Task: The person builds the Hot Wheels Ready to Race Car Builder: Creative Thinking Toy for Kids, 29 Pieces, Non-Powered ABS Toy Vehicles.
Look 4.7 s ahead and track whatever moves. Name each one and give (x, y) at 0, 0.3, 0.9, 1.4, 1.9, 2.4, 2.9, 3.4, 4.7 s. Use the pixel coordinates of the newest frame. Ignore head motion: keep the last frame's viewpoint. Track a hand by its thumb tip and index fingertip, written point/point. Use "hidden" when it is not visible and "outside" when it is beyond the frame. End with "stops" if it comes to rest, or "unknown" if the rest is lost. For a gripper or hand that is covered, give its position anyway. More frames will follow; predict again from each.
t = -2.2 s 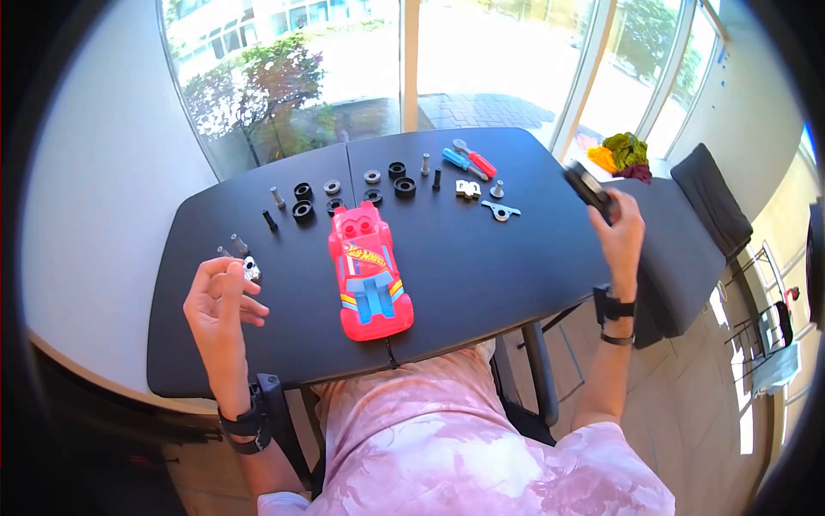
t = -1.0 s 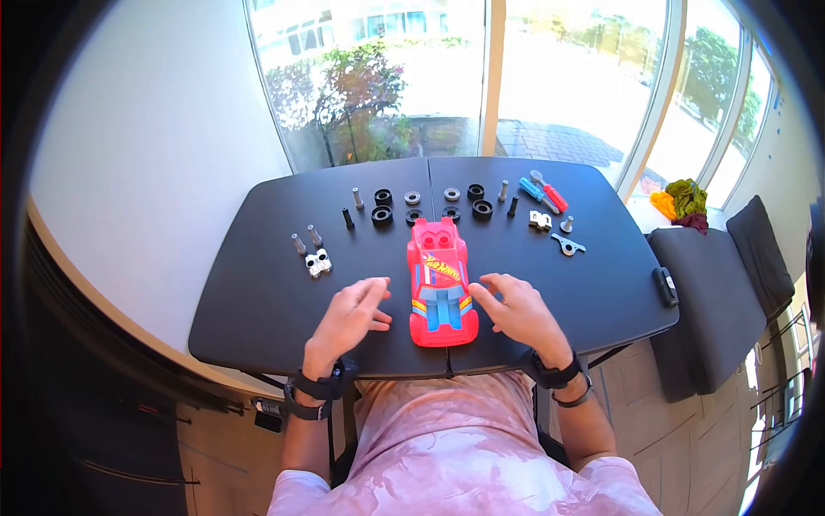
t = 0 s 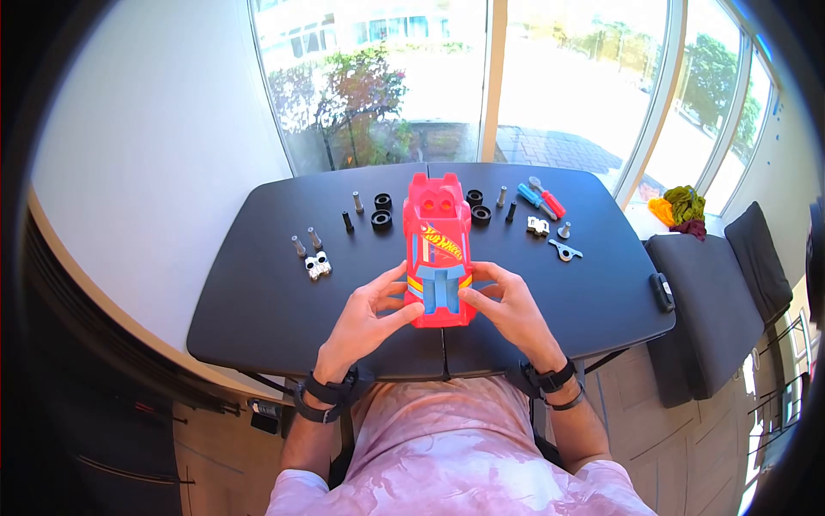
red toy car body: (438, 250) (445, 242) (429, 288) (413, 247) (425, 244) (486, 229) (490, 237) (490, 236) (472, 246)
black toy tire: (382, 221) (382, 221) (382, 221) (382, 221) (382, 221) (382, 221) (382, 221) (383, 221) (463, 285)
left hand: (418, 306)/(407, 260) (411, 301)/(402, 252) (313, 243)/(361, 241) (363, 259)/(404, 247) (368, 265)/(392, 245) (325, 255)/(340, 255) (321, 241)/(319, 237) (376, 231)/(375, 224) (463, 318)/(438, 292)
right hand: (461, 291)/(466, 268) (470, 284)/(476, 250) (504, 280)/(487, 261) (449, 316)/(468, 244) (461, 295)/(466, 242) (520, 253)/(484, 252) (516, 262)/(486, 261) (514, 260)/(486, 262) (500, 271)/(470, 267)

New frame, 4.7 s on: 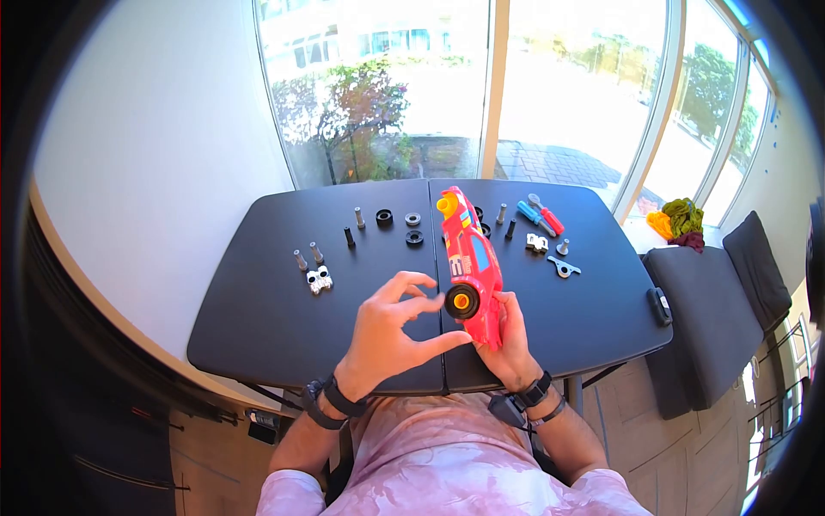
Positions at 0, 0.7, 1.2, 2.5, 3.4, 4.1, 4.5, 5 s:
black wheel rim ring: (414, 239) (414, 239) (420, 236) (464, 300) stops
black toy bolt: (349, 237) (349, 237) (349, 237) (349, 237) (349, 237) (365, 227) (373, 222) (435, 282)
left hand: (462, 335)/(439, 309) (415, 245)/(412, 224) (416, 249)/(421, 224) (459, 321)/(472, 283) (457, 329)/(460, 295) (359, 236)/(360, 237) (369, 229)/(368, 227) (439, 298)/(434, 274)

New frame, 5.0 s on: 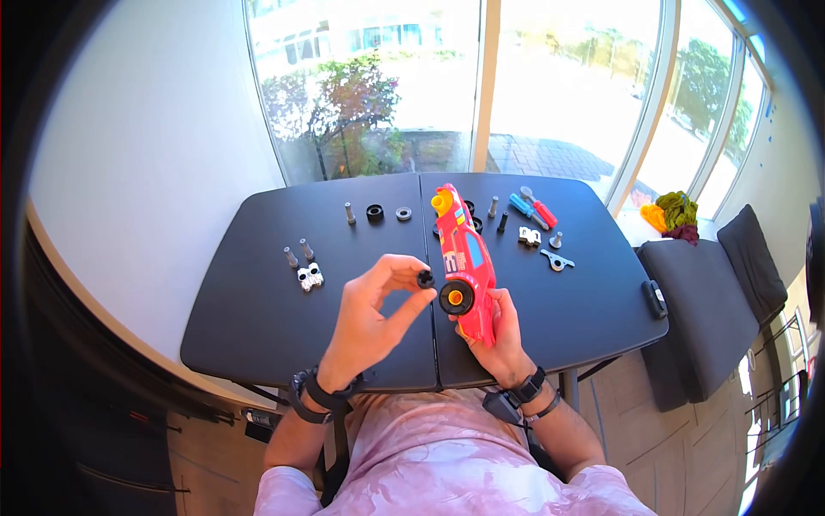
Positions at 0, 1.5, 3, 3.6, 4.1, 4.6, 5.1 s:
black toy tire: (374, 213) (374, 213) (374, 213) (374, 213) (374, 213) (377, 210) (396, 207)
black toy bolt: (425, 279) (455, 296) stops
left hand: (429, 295)/(424, 271) (454, 309)/(451, 265) (455, 311)/(445, 271) (467, 315)/(449, 294) (422, 304)/(390, 317) (378, 215)/(372, 209) (384, 231)/(375, 231)

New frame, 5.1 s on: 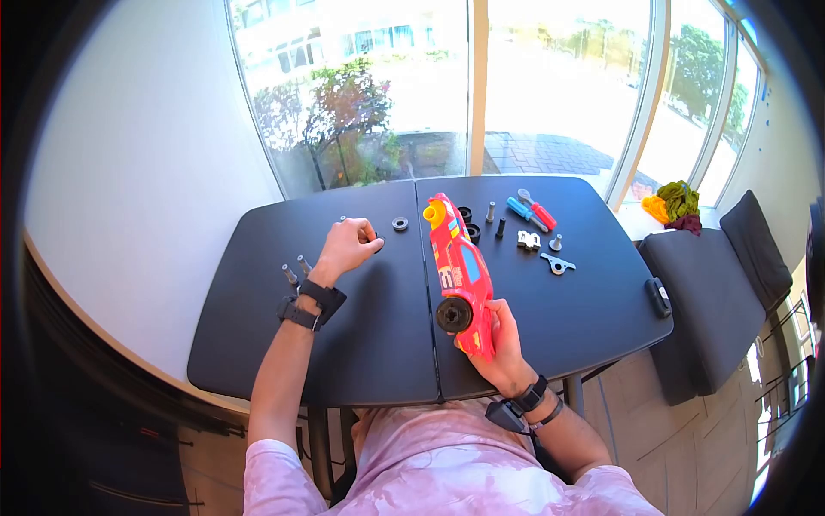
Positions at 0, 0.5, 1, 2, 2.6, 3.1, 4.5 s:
black toy tire: (388, 221) (418, 217) (433, 214) (428, 214) (426, 216) (424, 217) (432, 215)
gray wheel rim ring: (400, 223) (400, 223) (400, 223) (383, 186) (422, 215) (422, 218) (433, 214)
left hand: (380, 244)/(370, 245) (427, 234)/(417, 194) (387, 209)/(384, 210) (388, 196)/(384, 174) (430, 224)/(419, 198) (424, 227)/(424, 201) (342, 234)/(346, 232)

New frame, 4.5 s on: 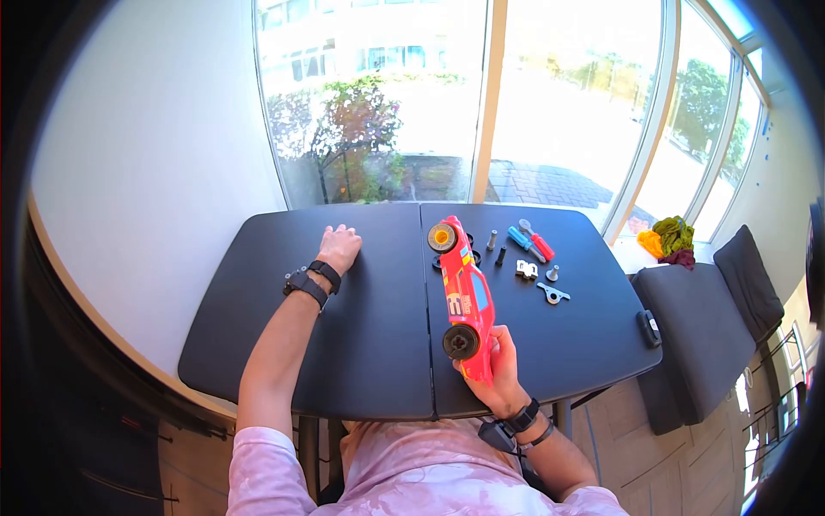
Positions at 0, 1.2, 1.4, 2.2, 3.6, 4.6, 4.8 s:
red toy car body: (467, 298) (465, 297) (464, 296) (466, 296) (464, 298) (394, 314) (395, 317)
left hand: (347, 249)/(351, 247) (434, 245)/(442, 227) (443, 246)/(444, 214) (432, 246)/(436, 219) (448, 241)/(431, 224) (365, 315)/(397, 312) (363, 318)/(396, 313)
right hand: (489, 326)/(465, 324) (488, 327)/(462, 324) (487, 326)/(461, 324) (488, 325)/(463, 322) (488, 326)/(461, 322) (450, 328)/(440, 316) (464, 281)/(463, 275)

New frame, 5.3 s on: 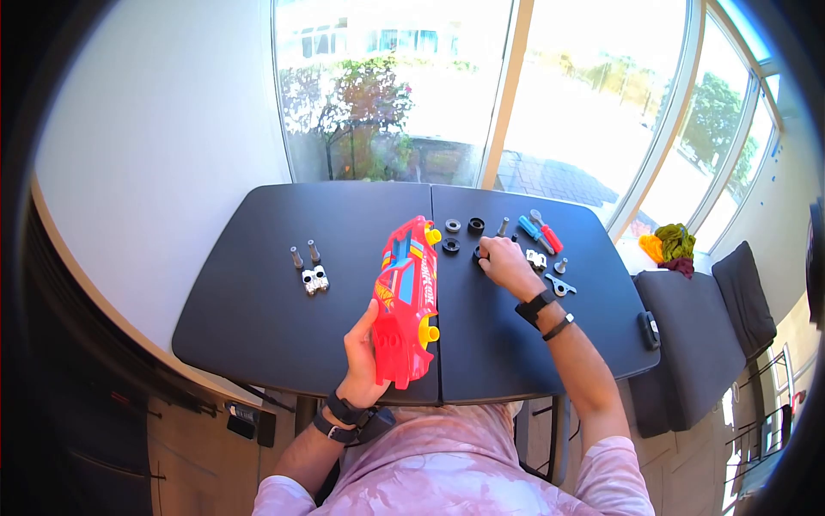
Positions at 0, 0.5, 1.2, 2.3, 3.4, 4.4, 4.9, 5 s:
black toy tire: (481, 254) (431, 327) (424, 324) (424, 324) (428, 328) stops
black wheel rim ring: (450, 245) (450, 245) (450, 245) (439, 321) (430, 327) stops
black toy bolt: (513, 245) (513, 245) (513, 245) (513, 245) (513, 245) (505, 243) (502, 242) (494, 237)
right hand: (483, 261)/(486, 255) (433, 342)/(433, 307) (458, 252)/(451, 237) (436, 338)/(440, 306) (435, 342)/(432, 311) (498, 267)/(501, 264) (509, 244)/(502, 239) (501, 243)/(494, 234)

